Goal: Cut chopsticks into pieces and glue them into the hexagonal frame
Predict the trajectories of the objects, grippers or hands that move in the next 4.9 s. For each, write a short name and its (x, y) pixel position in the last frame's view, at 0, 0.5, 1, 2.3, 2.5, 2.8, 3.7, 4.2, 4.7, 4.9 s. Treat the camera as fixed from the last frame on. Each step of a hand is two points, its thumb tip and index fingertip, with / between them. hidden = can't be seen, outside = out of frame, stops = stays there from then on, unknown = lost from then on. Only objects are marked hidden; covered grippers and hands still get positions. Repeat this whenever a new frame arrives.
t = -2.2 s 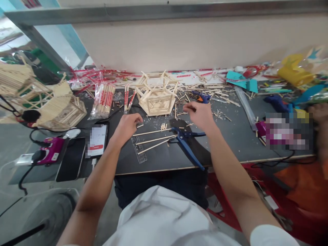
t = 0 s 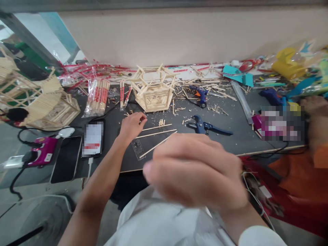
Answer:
long wooden chopstick: (156, 146) (161, 145) (168, 123) (162, 108) (161, 109) (159, 110) (161, 110) stops
left hand: (145, 120)/(145, 120) (152, 129)/(149, 128) (151, 126)/(149, 127) (155, 80)/(156, 82) (156, 81)/(156, 84) (157, 82)/(157, 84) (155, 83)/(156, 86) stops
right hand: (156, 162)/(150, 164) (158, 147)/(158, 147) (169, 126)/(169, 127) (157, 99)/(161, 103) (157, 99)/(159, 103) (156, 101)/(156, 103) (156, 98)/(155, 101) (155, 97)/(155, 101) (156, 99)/(155, 101) (157, 100)/(155, 102)

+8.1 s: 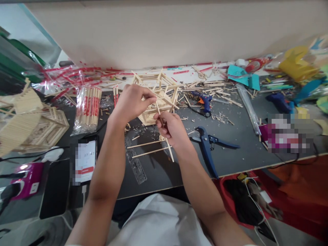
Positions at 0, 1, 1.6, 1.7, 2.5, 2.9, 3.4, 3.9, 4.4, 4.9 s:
long wooden chopstick: (165, 131) (165, 135) (158, 139) (156, 139) (157, 141) (157, 141) (155, 140) (161, 138) stops
left hand: (155, 100)/(156, 100) (135, 86)/(141, 85) (120, 96)/(117, 102) (119, 95)/(117, 101) (127, 94)/(117, 90) (133, 100)/(123, 95) (127, 109)/(124, 102) (132, 115)/(129, 116) (142, 124)/(141, 115) (141, 123)/(137, 123)
right hand: (159, 116)/(156, 118) (157, 127)/(153, 129) (152, 134)/(148, 137) (150, 136)/(146, 139) (150, 139)/(146, 141) (150, 138)/(147, 141) (149, 136)/(146, 139) (156, 129)/(151, 129) stops

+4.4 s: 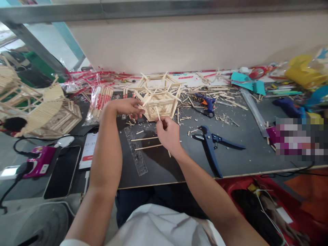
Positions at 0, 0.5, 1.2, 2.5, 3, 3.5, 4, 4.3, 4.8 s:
long wooden chopstick: (163, 131) (163, 132) (157, 135) (166, 121) (166, 122) (169, 122) (177, 121) stops
left hand: (146, 116)/(146, 111) (146, 116)/(142, 118) (125, 98)/(127, 102) (158, 92)/(159, 94) (160, 93)/(161, 95) (162, 94)/(163, 96) (168, 95)/(167, 97) (172, 95)/(167, 98) (172, 94)/(171, 97)
right hand: (159, 122)/(155, 123) (158, 122)/(154, 124) (152, 130)/(149, 131) (161, 109)/(155, 111) (161, 109)/(155, 112) (164, 107)/(157, 112) (171, 106)/(164, 111) stops

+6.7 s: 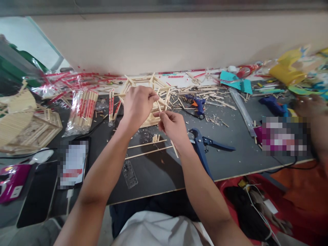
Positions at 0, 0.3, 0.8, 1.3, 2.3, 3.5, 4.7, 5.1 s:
long wooden chopstick: (151, 152) (151, 152) (151, 152) (151, 152) (151, 152) (151, 152) (151, 152) (149, 161)
clear plastic ruler: (129, 170) (129, 170) (129, 170) (129, 170) (129, 170) (129, 170) (157, 197) (145, 189)
left hand: (157, 96)/(158, 99) (157, 96)/(157, 98) (156, 96)/(158, 98) (156, 97)/(158, 99) (156, 120)/(155, 126) (172, 134)/(170, 142) stops
right hand: (160, 113)/(152, 117) (159, 114)/(152, 116) (160, 112)/(152, 114) (159, 113)/(153, 114) (158, 112)/(153, 115) (167, 150)/(165, 151) (165, 194)/(157, 189) (144, 193)/(142, 173)

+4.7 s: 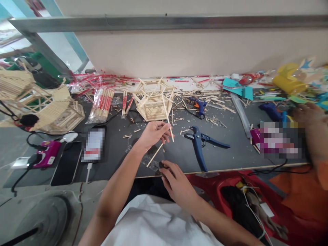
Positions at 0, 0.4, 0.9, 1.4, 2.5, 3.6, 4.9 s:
long wooden chopstick: (155, 155) (153, 148) hidden hidden (144, 128) stops
clear plastic ruler: (158, 168) (149, 164) (149, 161) (149, 158) (169, 95) (164, 102) hidden
right hand: (165, 176)/(158, 171) (147, 174)/(146, 158) (144, 160)/(141, 155) (153, 164)/(153, 157) (180, 99)/(179, 98) (179, 100)/(177, 103) unknown

